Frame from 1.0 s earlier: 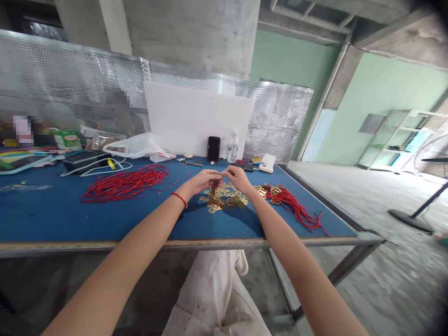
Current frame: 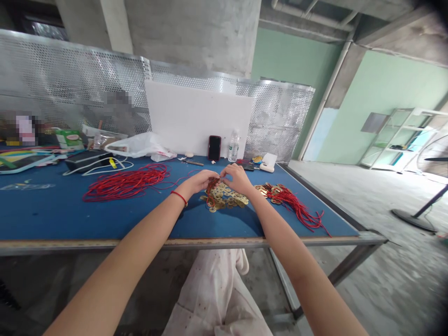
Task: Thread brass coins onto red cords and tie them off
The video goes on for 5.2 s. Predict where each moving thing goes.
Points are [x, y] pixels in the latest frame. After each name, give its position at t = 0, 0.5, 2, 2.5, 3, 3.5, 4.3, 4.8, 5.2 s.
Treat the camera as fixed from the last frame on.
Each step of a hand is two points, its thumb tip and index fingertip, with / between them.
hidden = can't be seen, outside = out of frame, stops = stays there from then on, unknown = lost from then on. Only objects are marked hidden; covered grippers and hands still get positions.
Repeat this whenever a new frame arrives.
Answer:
brass coins strung on red cord: [211, 185] [209, 186] [216, 181] [214, 183] [210, 178] [208, 176] stops
left hand: [220, 179]/[219, 180] [220, 181]/[219, 183] [225, 176]/[222, 178] [225, 174]/[223, 176] [220, 169]/[220, 170] [216, 167]/[217, 169] [218, 171]/[216, 173] stops
right hand: [222, 179]/[222, 177] [222, 177]/[221, 179] [225, 173]/[224, 177] [226, 171]/[227, 175] [226, 168]/[229, 170] [218, 187]/[214, 188] [222, 177]/[221, 175] [221, 179]/[221, 180] [220, 181]/[221, 183]

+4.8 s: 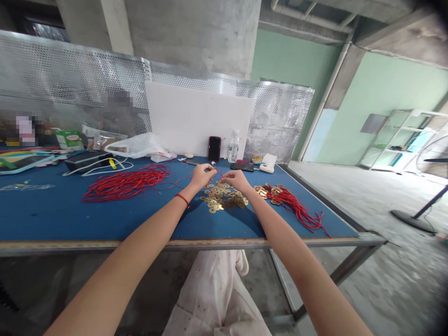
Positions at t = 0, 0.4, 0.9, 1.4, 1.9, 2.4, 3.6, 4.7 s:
brass coins strung on red cord: [211, 175] [211, 175] [211, 175] [211, 175] [214, 175] [217, 178] [209, 185] [216, 182]
left hand: [217, 171]/[215, 173] [216, 172]/[215, 174] [216, 172]/[215, 174] [217, 173]/[216, 175] [221, 176]/[220, 178] [224, 180]/[224, 182] [219, 177]/[218, 179] [224, 173]/[220, 181]
right hand: [221, 180]/[221, 181] [220, 182]/[220, 183] [220, 183]/[220, 184] [220, 184]/[219, 185] [221, 180]/[223, 175] [224, 177]/[226, 179] [222, 178]/[220, 184] [232, 170]/[230, 174]

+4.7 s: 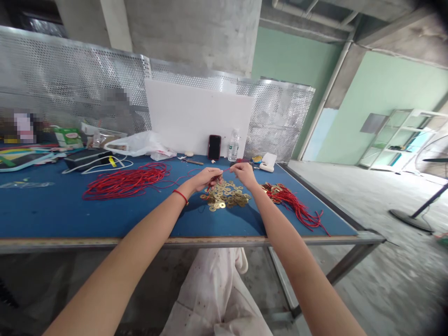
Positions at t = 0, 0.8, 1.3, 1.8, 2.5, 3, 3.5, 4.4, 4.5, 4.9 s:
brass coins strung on red cord: [216, 180] [212, 184] [225, 174] [227, 173] [217, 176] stops
left hand: [224, 172]/[220, 180] [223, 178]/[220, 182] [224, 180]/[219, 183] [225, 182]/[221, 184] [222, 169]/[221, 171] [226, 172]/[223, 172] stops
right hand: [232, 168]/[230, 173] [229, 177]/[223, 178] [233, 169]/[233, 175] [232, 165]/[233, 168] [223, 170]/[225, 174] [224, 171]/[224, 175] [224, 171]/[223, 174] [224, 174]/[224, 177] stops

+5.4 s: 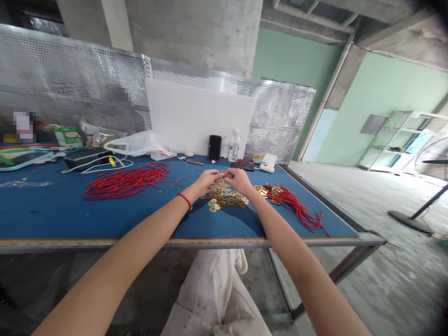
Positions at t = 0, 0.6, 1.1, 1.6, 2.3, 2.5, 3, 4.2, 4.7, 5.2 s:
brass coins strung on red cord: [221, 176] [217, 173] [216, 169] [218, 167] [216, 169] [216, 169] [217, 170] [223, 169] [225, 167] [226, 165]
left hand: [228, 173]/[221, 178] [223, 168]/[218, 173] [221, 168]/[216, 172] [221, 167]/[217, 171] [218, 167]/[215, 170] [218, 168]/[215, 170] [220, 167]/[216, 171] [222, 168]/[220, 172] stops
right hand: [226, 178]/[224, 179] [220, 172]/[221, 174] [217, 173]/[218, 176] [224, 172]/[221, 171] [225, 173]/[219, 169] [225, 173]/[218, 166] [220, 171]/[219, 178] [222, 173]/[220, 175] [221, 170]/[223, 175] [222, 169]/[224, 175]

